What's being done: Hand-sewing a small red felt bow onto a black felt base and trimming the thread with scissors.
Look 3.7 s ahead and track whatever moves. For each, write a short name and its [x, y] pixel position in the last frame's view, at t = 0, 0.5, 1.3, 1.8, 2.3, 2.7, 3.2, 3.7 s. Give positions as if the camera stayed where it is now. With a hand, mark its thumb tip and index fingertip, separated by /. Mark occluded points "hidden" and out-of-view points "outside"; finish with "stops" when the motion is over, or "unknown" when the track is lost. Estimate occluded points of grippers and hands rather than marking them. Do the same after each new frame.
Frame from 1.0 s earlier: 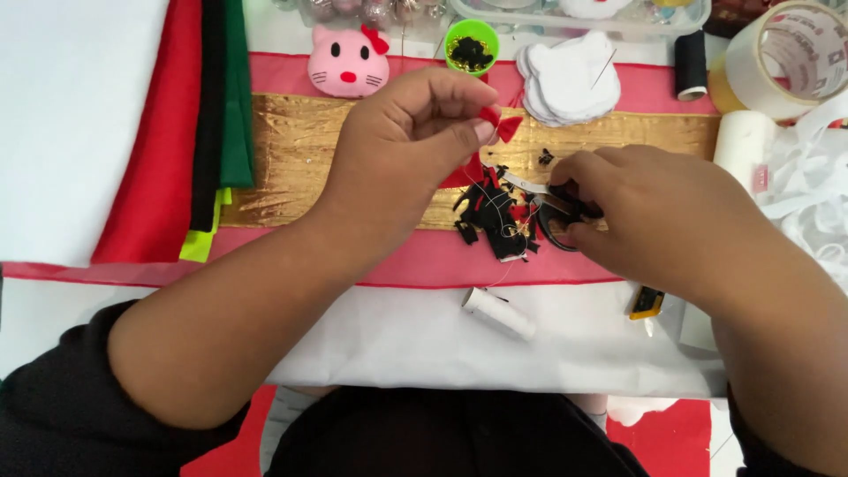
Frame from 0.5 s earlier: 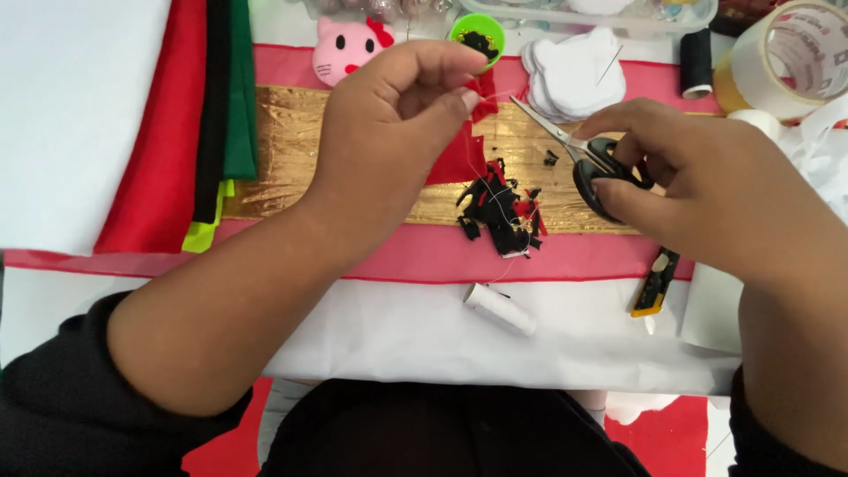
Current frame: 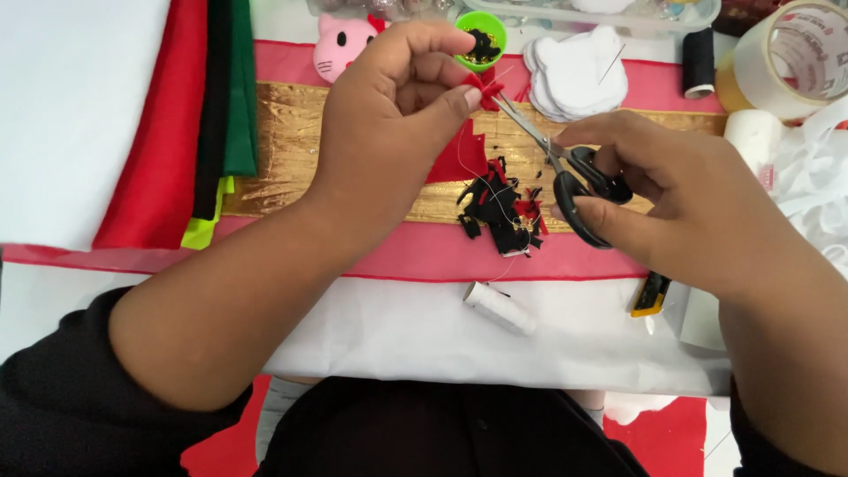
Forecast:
black-handled scissors: [554, 154] [549, 151] [550, 152] [553, 151] [554, 153] [553, 152] [554, 158] [579, 176]
left hand: [474, 95]/[468, 50] [475, 108]/[476, 54] [478, 105]/[470, 56] [480, 103]/[468, 52] [472, 93]/[481, 66] [470, 102]/[496, 74] [467, 99]/[508, 77] [458, 95]/[477, 63]
right hand: [588, 206]/[566, 148] [577, 201]/[562, 143] [581, 198]/[561, 141] [585, 196]/[561, 142] [590, 208]/[571, 150] [591, 201]/[569, 149] [595, 204]/[566, 155] [617, 198]/[589, 168]

